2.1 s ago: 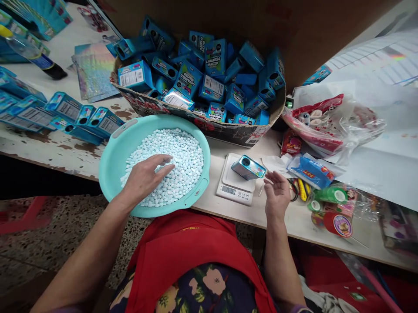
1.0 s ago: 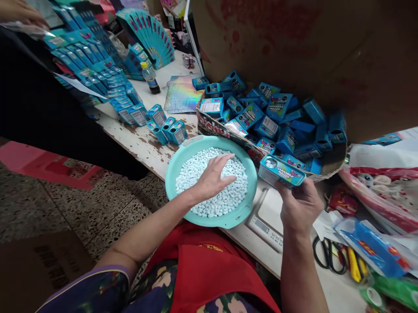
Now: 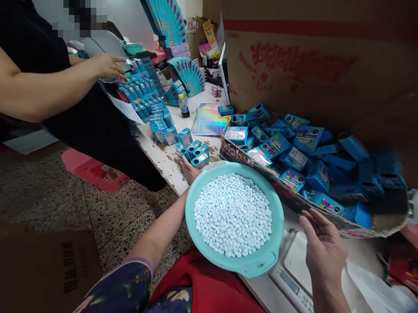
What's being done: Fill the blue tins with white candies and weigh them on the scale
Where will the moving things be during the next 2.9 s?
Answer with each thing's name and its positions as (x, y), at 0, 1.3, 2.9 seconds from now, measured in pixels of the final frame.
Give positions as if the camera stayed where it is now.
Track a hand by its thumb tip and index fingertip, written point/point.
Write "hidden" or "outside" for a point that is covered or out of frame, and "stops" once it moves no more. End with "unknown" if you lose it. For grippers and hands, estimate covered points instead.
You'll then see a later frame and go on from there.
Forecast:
blue candy tin: (200, 160) (195, 136) (194, 150)
blue candy tin: hidden (304, 158) (344, 292)
left hand: (205, 165)/(182, 155) (200, 142)/(191, 137) unknown
right hand: (300, 216)/(310, 209) (309, 166)/(313, 153) (357, 306)/(341, 289)

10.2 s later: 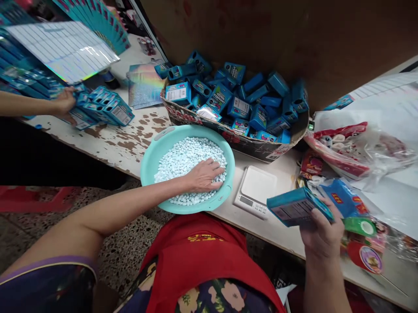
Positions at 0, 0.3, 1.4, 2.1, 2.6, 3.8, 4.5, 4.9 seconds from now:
blue candy tin: (297, 207) (264, 180) (203, 165) (202, 165) (216, 164) (201, 168) stops
left hand: (220, 182)/(221, 174) (199, 176)/(197, 175) (190, 126)/(189, 140) (195, 129)/(192, 138) (195, 142)/(194, 146) (188, 130)/(184, 138) (194, 126)/(192, 139) (192, 124)/(194, 139)
right hand: (310, 207)/(317, 199) (274, 174)/(276, 169) (195, 168)/(200, 159) (193, 170)/(198, 160) (206, 169)/(213, 157) (193, 171)/(199, 160) stops

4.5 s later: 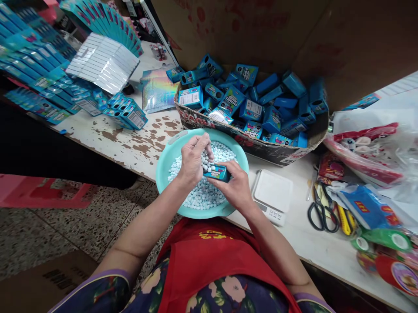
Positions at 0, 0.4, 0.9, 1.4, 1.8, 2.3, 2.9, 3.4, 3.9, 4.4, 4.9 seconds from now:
blue candy tin: (216, 172) (217, 170) (219, 168) (220, 171) (220, 171) (288, 186) stops
blue candy tin: hidden hidden hidden hidden hidden hidden hidden (293, 104) (236, 170) (225, 173) (216, 167)
left hand: (212, 132)/(208, 144) (209, 130)/(210, 143) (218, 133)/(211, 143) (215, 136)/(211, 143) (214, 135)/(208, 144) (213, 178)/(203, 171) (219, 170)/(213, 170) (196, 146)/(204, 152) (198, 147)/(201, 152) (195, 134)/(194, 144) (209, 133)/(204, 138)
right hand: (208, 175)/(213, 165) (209, 174)/(213, 163) (210, 173)/(215, 162) (212, 176)/(217, 164) (212, 176)/(218, 165) (284, 188)/(293, 183) (253, 119)/(261, 113) (299, 102)/(301, 93) (238, 176)/(247, 164) (216, 177)/(225, 162) (205, 172)/(213, 159)

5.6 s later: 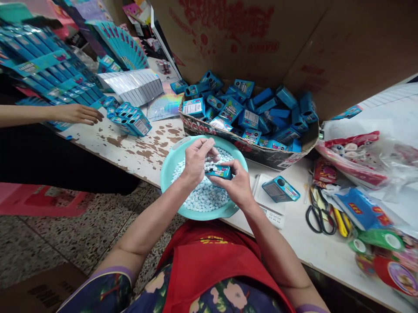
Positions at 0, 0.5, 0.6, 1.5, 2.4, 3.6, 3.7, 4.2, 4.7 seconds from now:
blue candy tin: (219, 171) (224, 171) (233, 175) (225, 170) (223, 168) (225, 168) (225, 169) (257, 183) (319, 244)
left hand: (215, 137)/(212, 145) (217, 140)/(216, 147) (215, 139)/(213, 144) (211, 143)/(204, 147) (217, 137)/(211, 142) (221, 131)/(216, 149) (222, 133)/(216, 150) (208, 150)/(203, 154) (264, 176)/(262, 178)
right hand: (210, 177)/(220, 167) (217, 179)/(227, 168) (225, 180)/(235, 168) (217, 175)/(227, 165) (215, 171)/(223, 163) (215, 173)/(223, 163) (213, 173)/(221, 164) (249, 188)/(261, 178) (319, 241)/(336, 243)

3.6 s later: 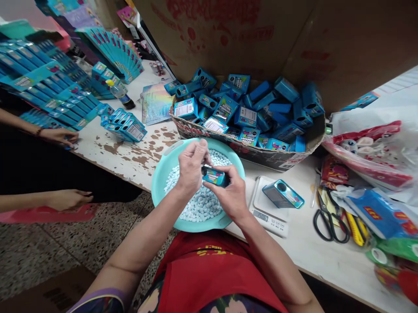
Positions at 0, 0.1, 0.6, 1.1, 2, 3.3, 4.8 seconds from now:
blue candy tin: (283, 194) (283, 194) (283, 194) (283, 194) (283, 194) (283, 194) (239, 177)
blue candy tin: (214, 177) (213, 178) (248, 195) (336, 259) (341, 260) (337, 257) (321, 252)
left hand: (204, 137)/(203, 156) (206, 139)/(204, 156) (199, 155)/(195, 159) (261, 183)/(258, 185) (282, 174)/(290, 179) (246, 174)/(240, 174) (215, 164)/(219, 163)
right hand: (205, 181)/(214, 170) (204, 181)/(212, 170) (240, 200)/(255, 186) (328, 256)/(349, 258) (331, 256)/(352, 259) (328, 252)/(349, 257) (243, 180)/(241, 170)

